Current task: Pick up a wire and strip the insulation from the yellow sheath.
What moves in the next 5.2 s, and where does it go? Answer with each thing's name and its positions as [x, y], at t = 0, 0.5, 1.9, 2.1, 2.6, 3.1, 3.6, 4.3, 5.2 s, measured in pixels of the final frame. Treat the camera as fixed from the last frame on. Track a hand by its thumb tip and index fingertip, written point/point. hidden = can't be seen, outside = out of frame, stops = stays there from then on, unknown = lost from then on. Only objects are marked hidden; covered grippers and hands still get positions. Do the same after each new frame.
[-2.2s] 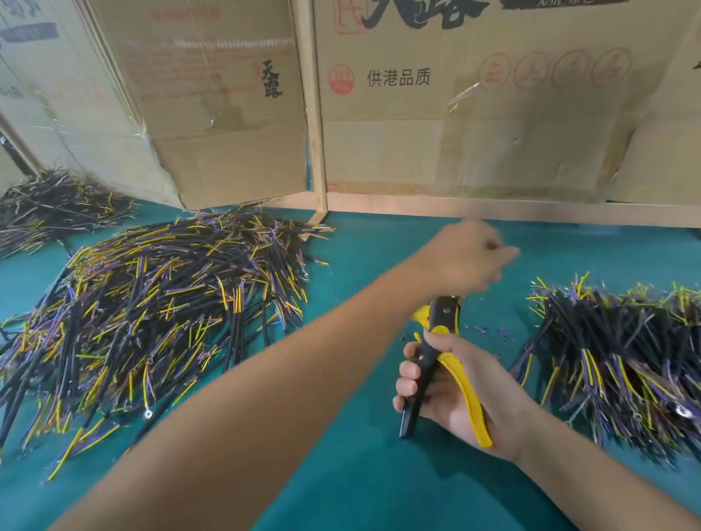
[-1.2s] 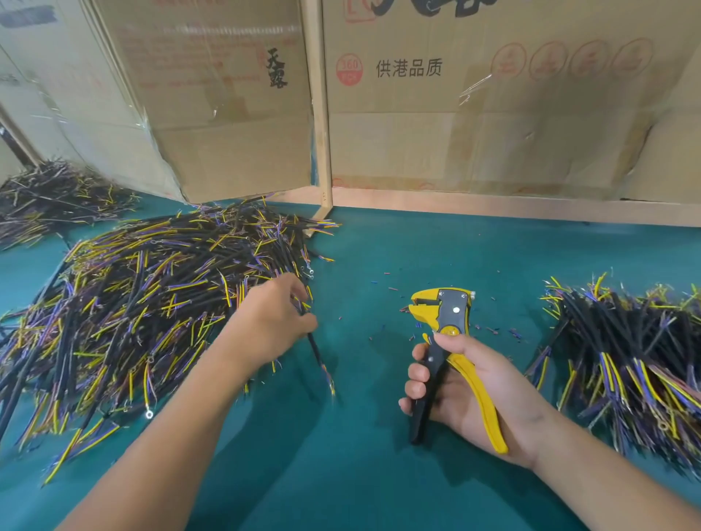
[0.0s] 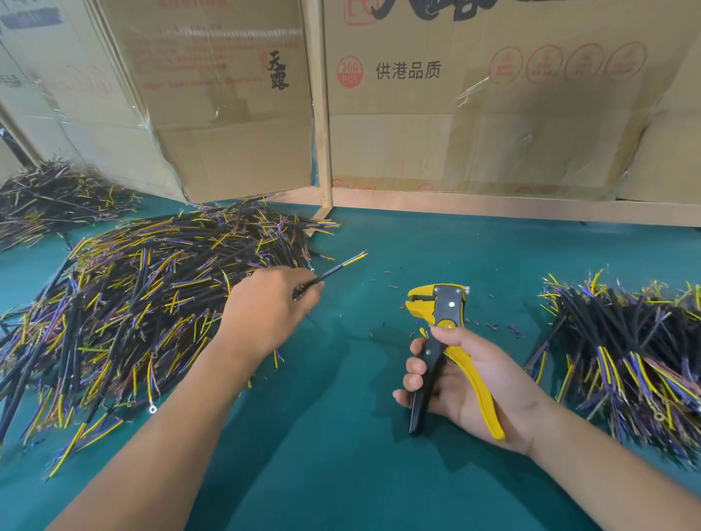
yellow and black wire stripper: [446, 339] [446, 340] [445, 341] [446, 341] [445, 341] [444, 341] [444, 342] [457, 337] [445, 354]
black cable with colored wires: [306, 286] [336, 279] [352, 291] [355, 297] [346, 302] [356, 300] [354, 308] [350, 300] [355, 303]
left hand: [322, 277]/[312, 290] [347, 277]/[364, 261] [369, 288]/[383, 285] [371, 296]/[386, 293] [364, 292]/[379, 283] [382, 293]/[383, 293] [383, 303]/[377, 297] [372, 295]/[377, 295] [379, 296]/[388, 295]
right hand: [423, 331]/[412, 351] [423, 331]/[411, 353] [421, 332]/[411, 355] [422, 336]/[409, 356] [422, 335]/[409, 355] [421, 341]/[408, 357] [419, 342]/[407, 360] [430, 337]/[416, 351] [419, 361]/[405, 375]

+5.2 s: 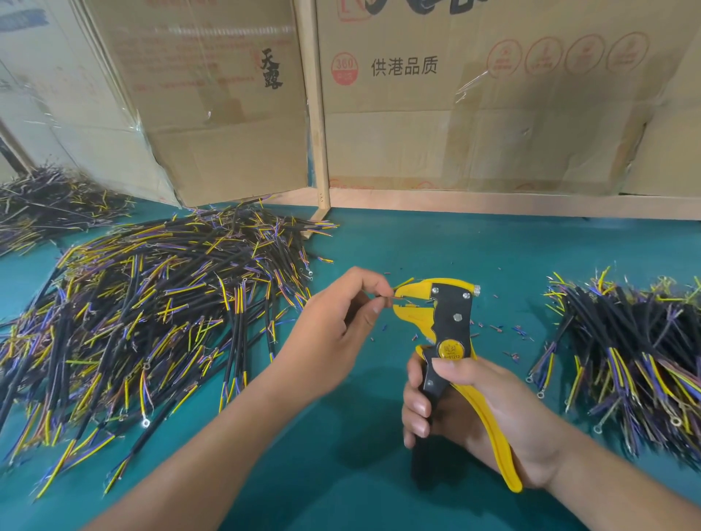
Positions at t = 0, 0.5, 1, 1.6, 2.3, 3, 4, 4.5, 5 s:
yellow and black wire stripper: [450, 361] [454, 358] [451, 360] [456, 359] [458, 361] [457, 357] [472, 353] [474, 344] [454, 362]
black cable with colored wires: [355, 309] [355, 310] [356, 307] [356, 313] [356, 312] [349, 318] [339, 305] [324, 303] [327, 304]
left hand: [379, 300]/[389, 299] [379, 302]/[389, 301] [381, 301]/[392, 300] [387, 305]/[395, 303] [385, 302]/[392, 305] [370, 308]/[375, 311] [333, 297]/[340, 302] [356, 291]/[343, 311] [363, 303]/[357, 308]
right hand: [423, 370]/[408, 384] [426, 363]/[412, 381] [424, 368]/[410, 385] [423, 353]/[427, 390] [423, 358]/[428, 396] [422, 354]/[443, 396] [432, 346]/[465, 383] [445, 346]/[435, 365] [426, 367]/[415, 385]

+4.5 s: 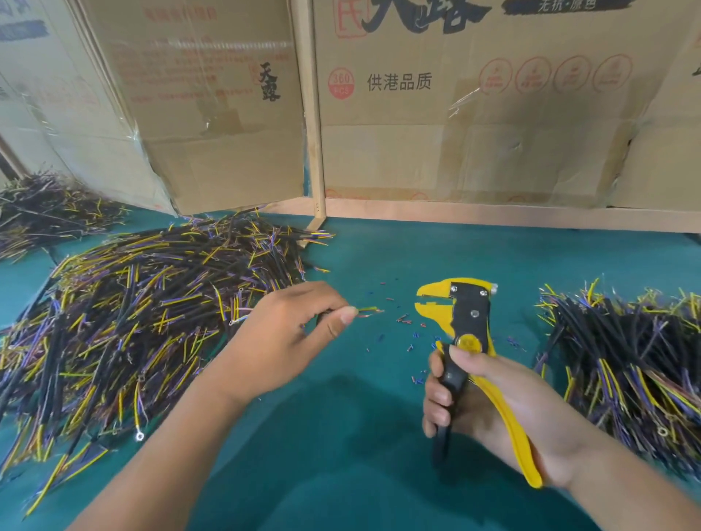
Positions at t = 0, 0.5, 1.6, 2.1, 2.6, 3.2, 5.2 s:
yellow and black wire stripper: [468, 356] [449, 374] [438, 394] [442, 395] [444, 395] [458, 378] [458, 385]
black cable with colored wires: [321, 315] [324, 316] [341, 328] [345, 330] [347, 329] [348, 328] hidden
left hand: [352, 303]/[340, 323] [359, 315]/[353, 320] [361, 343]/[360, 340] [365, 345]/[362, 340] [367, 343]/[363, 339] [368, 342]/[364, 337] [537, 281]/[546, 289]
right hand: [439, 358]/[430, 376] [421, 379]/[411, 397] [409, 405]/[398, 423] [406, 404]/[412, 430] [406, 404]/[413, 432] [423, 368]/[442, 420] [425, 359]/[416, 390]

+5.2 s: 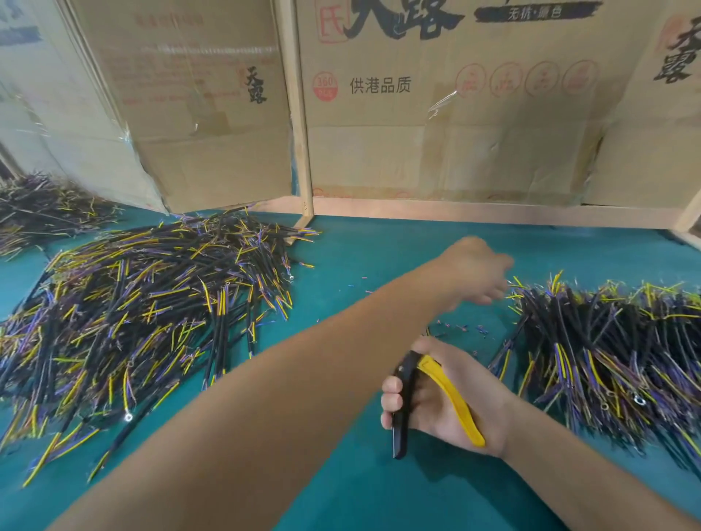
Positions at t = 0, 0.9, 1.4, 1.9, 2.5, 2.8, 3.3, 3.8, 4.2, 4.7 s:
yellow and black wire stripper: [422, 367] [411, 355] stops
black cable with colored wires: hidden [273, 293] [277, 271] [324, 289] [320, 293] [322, 293] [308, 294] [317, 286] [317, 293] [312, 300]
left hand: [501, 272]/[507, 279] [271, 290]/[278, 292] [279, 258]/[277, 261] [335, 304]/[306, 326] [330, 303]/[298, 325] [331, 301]/[299, 325] [315, 283]/[311, 319] [313, 282]/[325, 290] [321, 294]/[329, 273] [321, 306]/[326, 298]

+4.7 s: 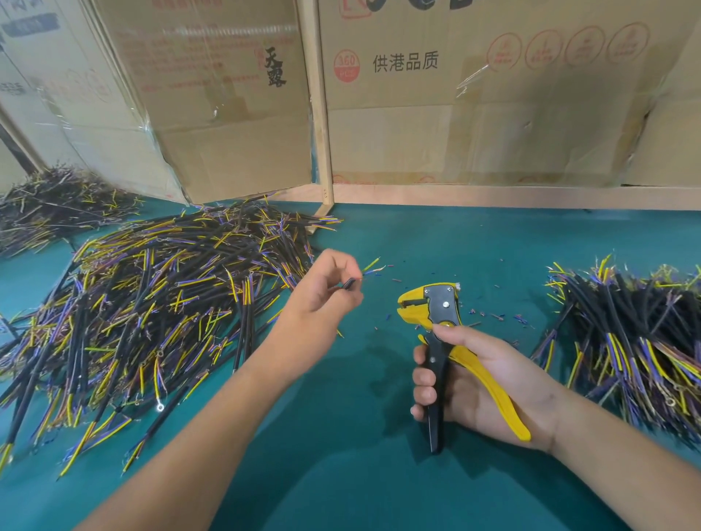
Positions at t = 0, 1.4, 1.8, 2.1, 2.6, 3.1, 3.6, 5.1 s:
black cable with colored wires: [344, 287] [353, 302] [352, 308] [354, 309] [360, 309] [363, 307] [364, 306] [354, 314]
left hand: [354, 294]/[359, 285] [374, 287]/[378, 310] [375, 288]/[384, 322] [377, 288]/[376, 326] [376, 291]/[376, 327] [400, 312]/[398, 311] [382, 315]/[382, 315] [372, 310]/[365, 327]
right hand: [425, 332]/[416, 365] [422, 352]/[407, 373] [414, 357]/[404, 381] [411, 356]/[412, 388] [407, 351]/[421, 388] [422, 338]/[431, 383] [426, 338]/[437, 383] [429, 337]/[452, 385]

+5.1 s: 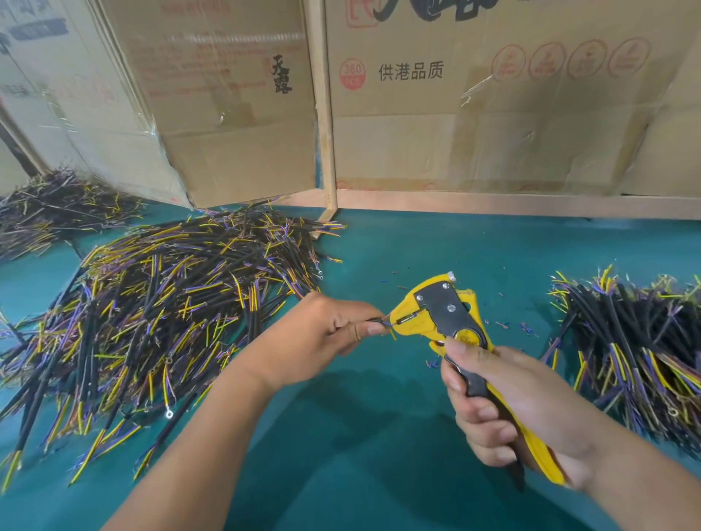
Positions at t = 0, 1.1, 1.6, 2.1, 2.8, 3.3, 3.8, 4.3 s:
yellow and black wire stripper: [469, 351] [487, 351] [474, 364] [469, 368] [461, 370] [460, 380] [461, 383] [469, 376]
black cable with colored wires: [364, 322] [353, 312] [351, 304] [349, 301] [367, 315] [373, 316] [377, 316] [380, 319]
left hand: [382, 319]/[374, 335] [373, 310]/[380, 296] [364, 299]/[371, 302] [360, 293]/[358, 302] [383, 318]/[382, 326] [387, 316]/[385, 324] [391, 313]/[388, 326] [394, 316]/[391, 327]
right hand: [441, 347]/[463, 395] [458, 372]/[436, 366] [443, 390]/[426, 384] [441, 395]/[420, 388] [442, 407]/[420, 396] [444, 418]/[423, 408] [425, 398]/[428, 413] [413, 375]/[453, 412]

